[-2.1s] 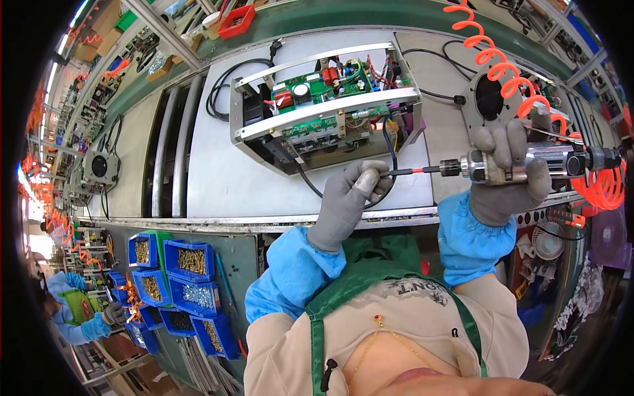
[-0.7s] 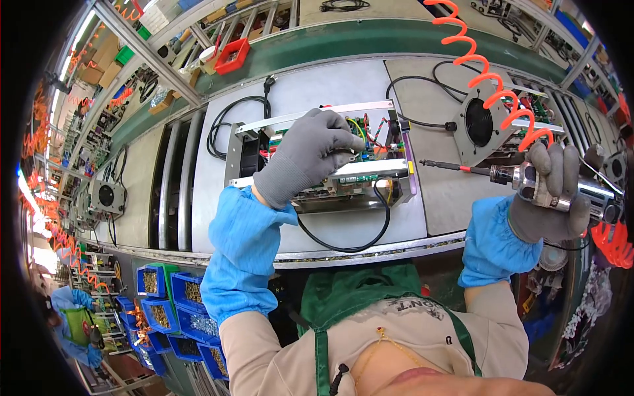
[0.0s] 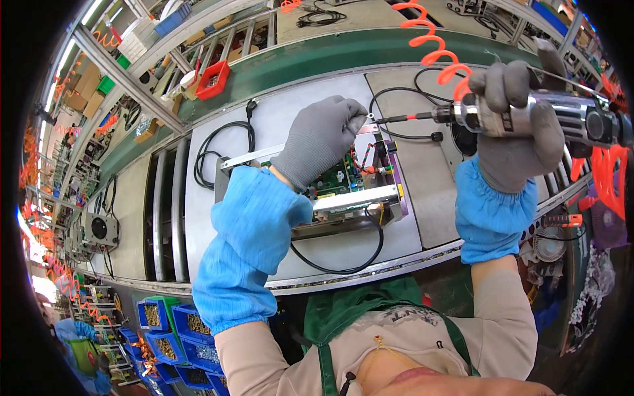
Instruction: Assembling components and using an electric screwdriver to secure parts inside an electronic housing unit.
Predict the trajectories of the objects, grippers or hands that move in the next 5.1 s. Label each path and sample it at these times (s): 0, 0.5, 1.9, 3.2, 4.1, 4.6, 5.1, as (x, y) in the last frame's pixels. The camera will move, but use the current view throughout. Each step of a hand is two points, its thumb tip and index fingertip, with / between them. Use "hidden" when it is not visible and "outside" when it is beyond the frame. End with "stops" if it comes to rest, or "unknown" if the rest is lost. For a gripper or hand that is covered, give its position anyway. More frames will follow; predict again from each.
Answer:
silver power screwdriver: (520, 116) (472, 83) (374, 44) (379, 46) (402, 45) (462, 89) (542, 190)
left hand: (359, 119)/(358, 112) (364, 124)/(364, 119) (373, 135)/(365, 126) (356, 126)/(351, 125) (336, 277)/(336, 264) (230, 322)/(228, 320) (238, 325)/(235, 324)
right hand: (546, 111)/(532, 52) (469, 67)/(441, 31) (344, 10)/(349, 10) (354, 12)/(350, 4) (398, 16)/(381, 12) unknown

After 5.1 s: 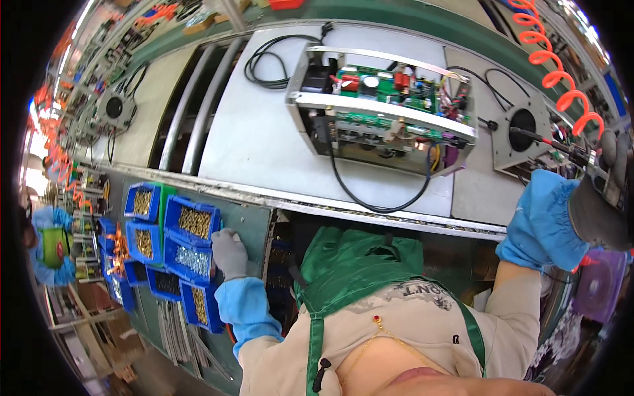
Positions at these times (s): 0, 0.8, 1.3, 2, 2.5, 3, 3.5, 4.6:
silver power screwdriver: (599, 170) (585, 194) (576, 194) (576, 200) (581, 211) (584, 227) (586, 241) (554, 148)
black power cable with yellow and blue wires: (379, 210) (379, 210) (379, 210) (379, 210) (364, 201) (402, 221) (413, 204) (376, 183)
left hand: (234, 234)/(230, 232) (438, 151)/(444, 162) (436, 147)/(445, 159) (442, 158)/(445, 163) (423, 173)/(420, 172) (417, 170)/(425, 168) (411, 180)/(410, 171) (446, 149)/(441, 141)

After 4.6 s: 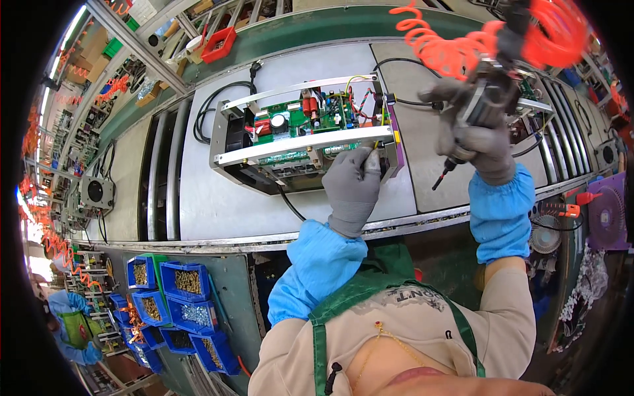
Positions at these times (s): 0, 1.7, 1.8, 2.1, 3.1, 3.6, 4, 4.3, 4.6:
silver power screwdriver: (483, 107) (523, 95) (518, 93) (494, 82) (413, 34) (416, 31) (438, 31) (435, 20) (436, 25)
black power cable with yellow and blue wires: (302, 218) (337, 225) (336, 225) (336, 226) stops
left hand: (374, 155)/(368, 149) (381, 124)/(396, 113) (379, 124)/(395, 113) (376, 125)/(392, 112) (377, 122)/(380, 113) (369, 155)/(379, 115) (388, 119)/(400, 92) (396, 125)/(395, 101) (397, 124)/(393, 95)
right hand: (458, 134)/(436, 93) (553, 99)/outside (549, 98)/outside (501, 80)/outside (358, 49)/(349, 13) (357, 39)/outside (400, 35)/outside (403, 38)/outside (416, 34)/outside

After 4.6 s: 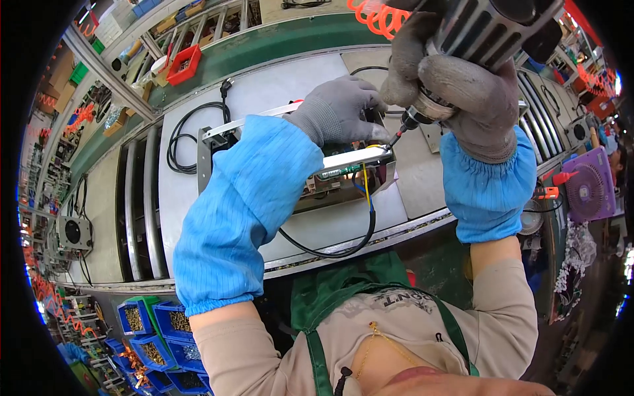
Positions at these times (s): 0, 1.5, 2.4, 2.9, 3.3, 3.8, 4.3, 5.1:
silver power screwdriver: (461, 57) (485, 73) (457, 63) (458, 70) (459, 72) (467, 72) (456, 75) (395, 70)
left hand: (387, 140)/(378, 110) (392, 138)/(386, 106) (392, 138)/(387, 106) (384, 151)/(391, 136) (389, 146)/(387, 140) (390, 143)/(393, 134) (291, 152)/(291, 121) (246, 204)/(224, 185)
right hand: (442, 66)/(405, 4) (500, 54)/(457, 7) (495, 56)/outside (461, 50)/(439, 20) (471, 60)/(427, 14) (473, 66)/(430, 20) (470, 50)/(435, 15) (391, 89)/(381, 73)

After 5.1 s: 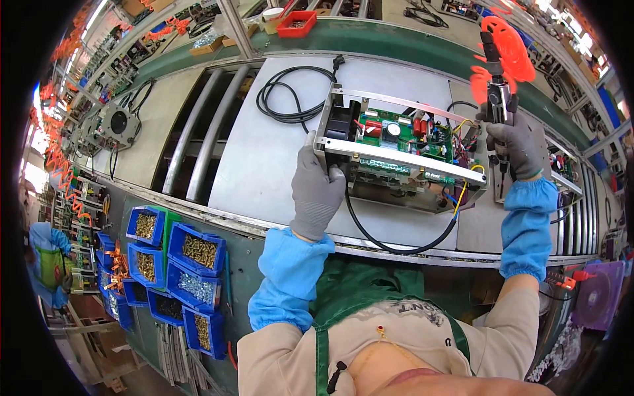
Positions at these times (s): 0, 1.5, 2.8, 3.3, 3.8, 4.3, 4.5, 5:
silver power screwdriver: (499, 114) (445, 106) (467, 140) (514, 153) (543, 169) (553, 181) (545, 173) (543, 168)
open metal housing unit with circuit board: (398, 150) (379, 182) (374, 177) stops
left hand: (328, 167)/(316, 141) (352, 119)/(341, 81) (232, 268)/(228, 261) (236, 267)/(233, 265) (243, 241)/(240, 236) (239, 235)/(242, 236) (300, 163)/(314, 169) (354, 144)/(365, 161)
right hand: (492, 128)/(486, 111) (438, 133)/(424, 105) (448, 145)/(448, 129) (498, 152)/(501, 114) (567, 185)/(581, 129) (569, 205)/(589, 138) (591, 198)/(596, 113) (577, 198)/(585, 112)

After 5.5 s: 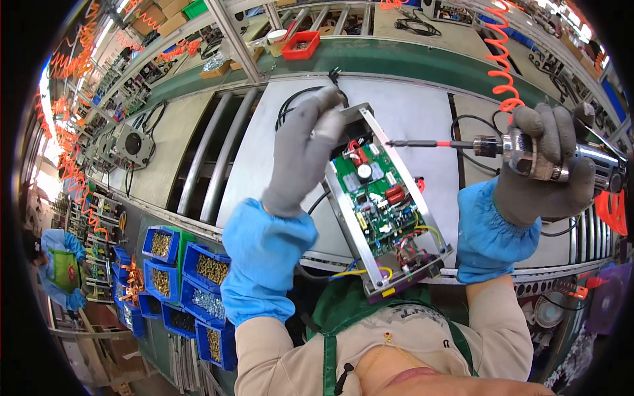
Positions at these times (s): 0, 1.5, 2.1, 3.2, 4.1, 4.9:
silver power screwdriver: (550, 158) (373, 32) (389, 32) (348, 54) (349, 52) (363, 54)
left hand: (350, 134)/(344, 105) (368, 145)/(354, 123) (371, 145)/(356, 125) (374, 145)/(355, 127) (373, 144)/(356, 124) (369, 141)/(357, 122)
right hand: (591, 173)/(585, 94) (340, 35)/(341, 35) (364, 24)/(358, 27) (309, 26)/(311, 21) (317, 28)/(312, 23) (334, 13)/(329, 18)

